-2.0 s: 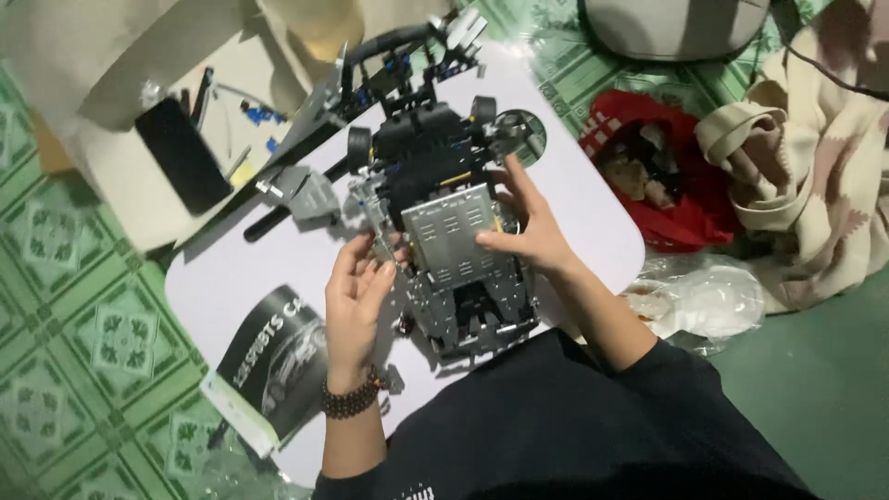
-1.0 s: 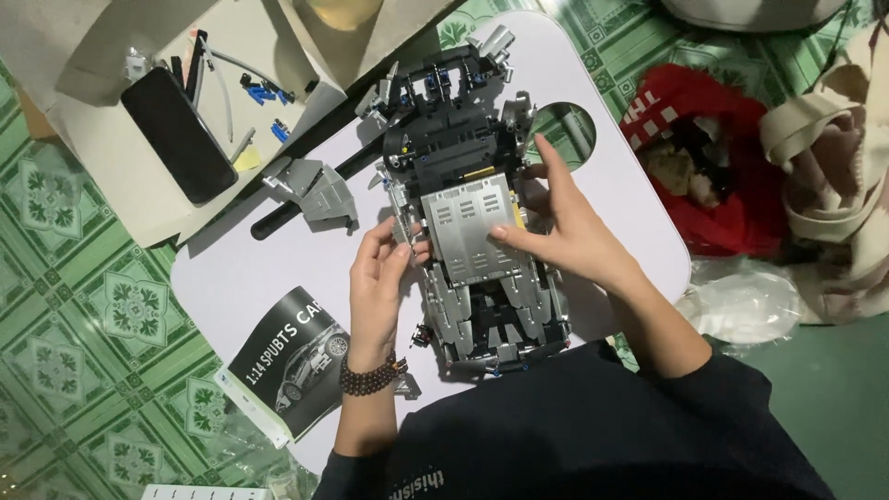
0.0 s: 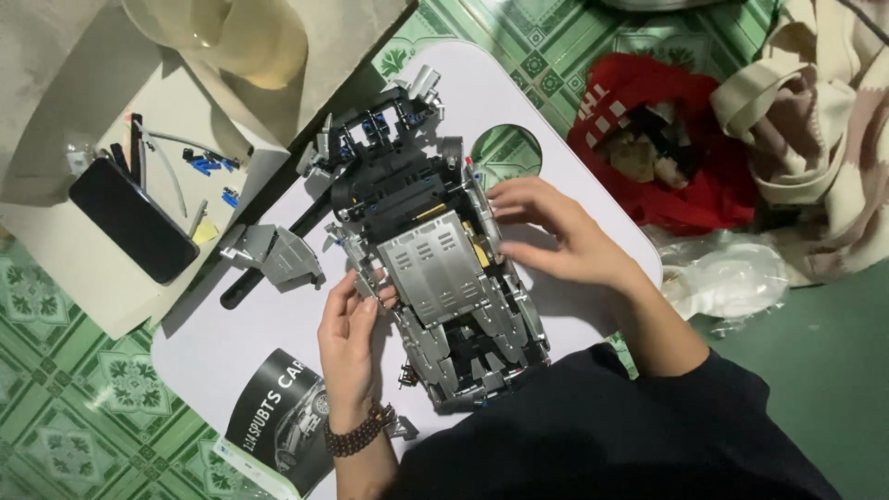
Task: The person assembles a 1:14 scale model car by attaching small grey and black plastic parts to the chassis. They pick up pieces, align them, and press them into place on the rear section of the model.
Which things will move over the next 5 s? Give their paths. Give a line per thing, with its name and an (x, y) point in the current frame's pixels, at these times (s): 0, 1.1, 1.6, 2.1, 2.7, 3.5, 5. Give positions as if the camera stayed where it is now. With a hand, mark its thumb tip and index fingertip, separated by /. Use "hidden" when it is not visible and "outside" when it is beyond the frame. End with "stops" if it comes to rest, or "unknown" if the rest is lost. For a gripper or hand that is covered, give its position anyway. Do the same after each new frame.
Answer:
silver door panel with red and blue pins: (482, 211) (480, 204) (479, 205) (477, 205) (475, 220) (476, 213) (395, 348)
left hand: (372, 303)/(362, 269) (373, 301)/(364, 270) (367, 302)/(358, 272) (416, 271)/(422, 240) (433, 197)/(432, 163) (451, 190)/(429, 162) (407, 375)/(405, 358)
right hand: (504, 251)/(493, 207) (503, 231)/(490, 198) (504, 235)/(494, 188) (500, 232)/(488, 185) (477, 209)/(464, 174) (475, 203)/(460, 186) (420, 384)/(408, 361)

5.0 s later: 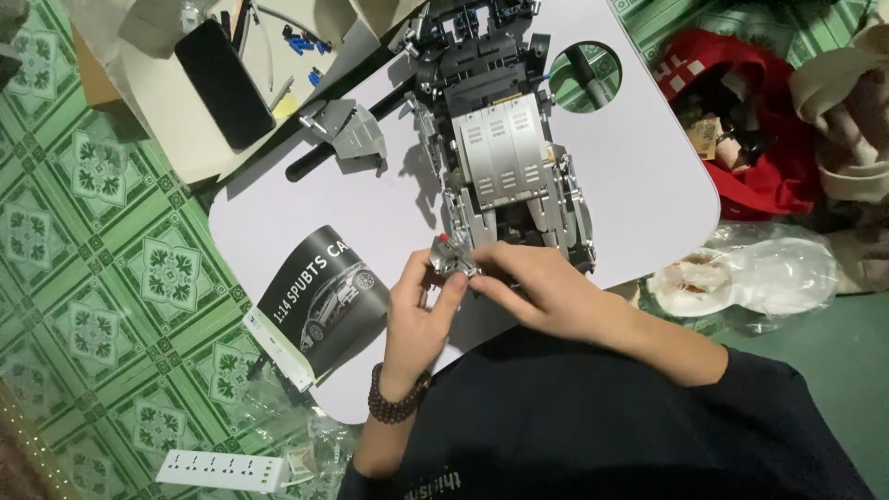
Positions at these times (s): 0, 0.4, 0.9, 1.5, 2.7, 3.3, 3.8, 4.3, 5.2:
silver door panel with red and blue pins: (454, 256) (463, 264) (467, 257) (465, 269) stops
right hand: (478, 281)/(468, 263) (485, 285)/(477, 264) (489, 272)/(482, 250) (486, 276)/(481, 255) (497, 276)/(491, 257) stops

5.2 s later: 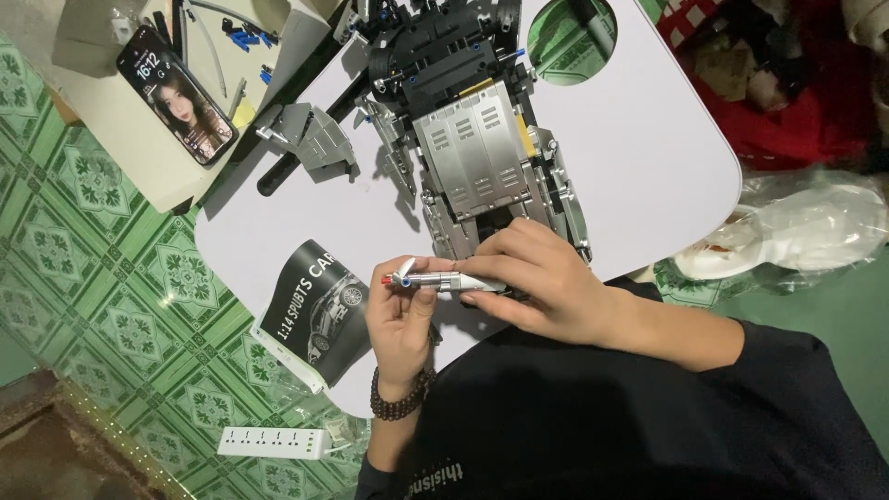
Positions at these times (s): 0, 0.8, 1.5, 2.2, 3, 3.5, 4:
silver door panel with red and blue pins: (436, 281) (442, 280) (425, 282) (410, 232) (419, 225) (416, 254) (416, 295)
left hand: (432, 283)/(427, 260) (438, 283)/(433, 264) (454, 288)/(440, 275) (178, 125)/(108, 121) (239, 82)/(216, 39) (206, 74)/(203, 70) (282, 284)/(315, 263)
right hand: (466, 293)/(458, 271) (463, 293)/(455, 269) (457, 282)/(444, 265) (447, 244)/(416, 218) (449, 237)/(426, 213) (444, 269)/(433, 238) (455, 296)/(437, 277)

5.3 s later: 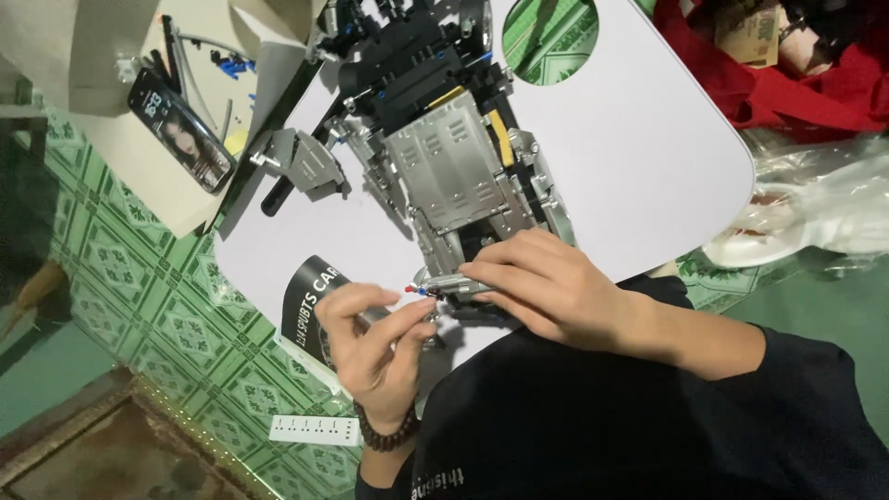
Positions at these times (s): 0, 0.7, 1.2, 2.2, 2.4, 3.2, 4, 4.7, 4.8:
silver door panel with red and blue pins: (451, 286) (449, 306) (446, 306) (455, 325) (456, 324) (462, 319) (463, 320) (468, 317) (471, 317)
small grey connector piece: (429, 307) (428, 314) (445, 318) (450, 330) (452, 328) (456, 323) (457, 327) (461, 324) (464, 323)
left hand: (437, 324)/(431, 304) (424, 313)/(431, 298) (466, 332)/(444, 308) (474, 343)/(452, 321) (474, 339)/(454, 318) (460, 334)/(461, 317) (472, 335)/(461, 315) (471, 328)/(465, 309) (473, 328)/(467, 309)
right hand: (488, 295)/(467, 268) (471, 312)/(456, 297) (465, 311)/(456, 301) (469, 324)/(455, 318) (470, 321)/(459, 316) (478, 314)/(462, 325) (478, 316)/(471, 320) (485, 315)/(471, 317) (486, 315)/(475, 316)

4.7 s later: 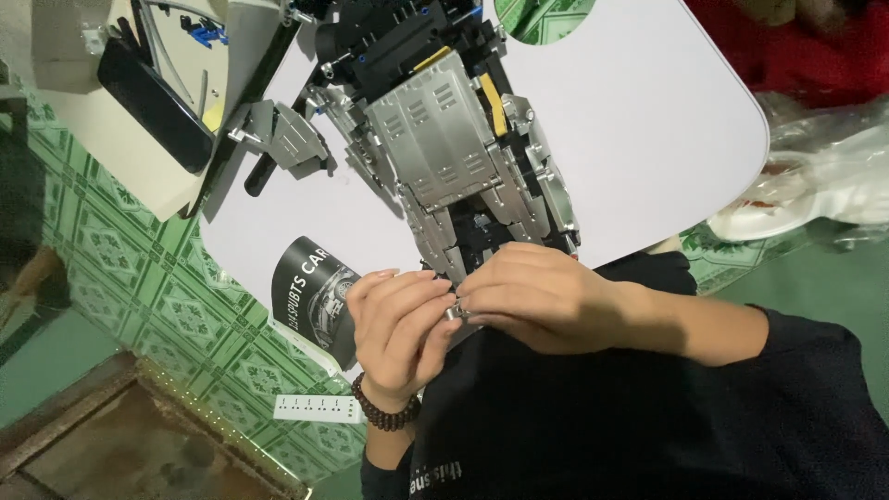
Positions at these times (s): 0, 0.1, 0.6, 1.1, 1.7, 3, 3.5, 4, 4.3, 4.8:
silver door panel with red and blue pins: (457, 308) (461, 308) (470, 305) (475, 304) (480, 308) (396, 339) (356, 378) (328, 377) (339, 346) (350, 321)
small grey connector piece: (451, 314) (454, 313) (461, 309) hidden hidden (353, 354) (320, 388) (311, 383) hidden hidden
left hand: (462, 319)/(456, 298) (464, 319)/(458, 298) (470, 317)/(465, 292) (470, 311)/(471, 296) (476, 317)/(474, 303) (351, 362)/(363, 333) (331, 397)/(307, 387) (311, 387)/(302, 382) (327, 365)/(332, 351) (329, 305)/(345, 277)
right hand: (474, 308)/(460, 309) (476, 307)/(464, 308) (490, 307)/(470, 304) (491, 304)/(491, 293) (496, 314)/(500, 309) (449, 342)/(440, 343) (410, 392)/(391, 396) (360, 381)/(344, 391) (370, 357)/(358, 369) (370, 361)/(355, 361)

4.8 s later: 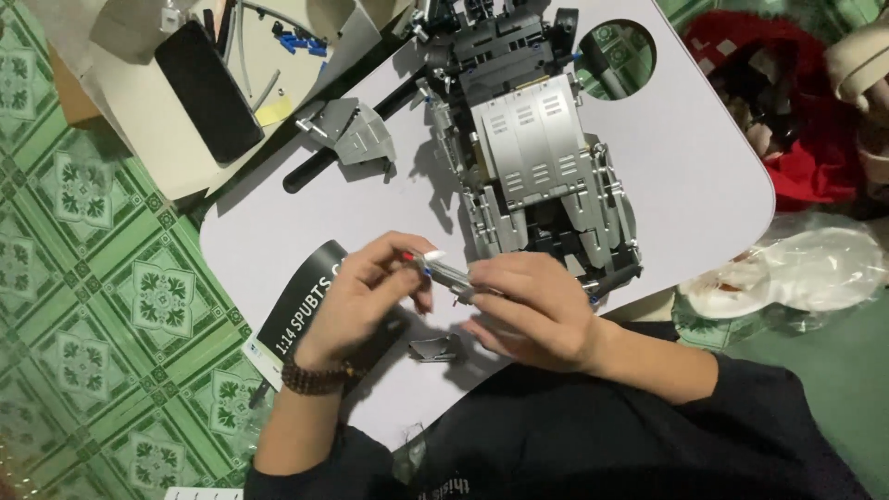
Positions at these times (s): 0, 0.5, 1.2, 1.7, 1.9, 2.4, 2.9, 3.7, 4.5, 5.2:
silver door panel with red and blue pins: (447, 276) (417, 177) (422, 178) stops
left hand: (413, 268)/(431, 247) (388, 159)/(408, 148) (393, 156)/(414, 149) (392, 159)/(410, 151) (392, 157)/(411, 150) (393, 158)/(413, 150) (390, 154)/(411, 151) (389, 153)/(409, 152) (390, 158)/(408, 158) (390, 158)/(407, 161)
right hand: (473, 311)/(475, 297) outside outside outside outside outside outside stops

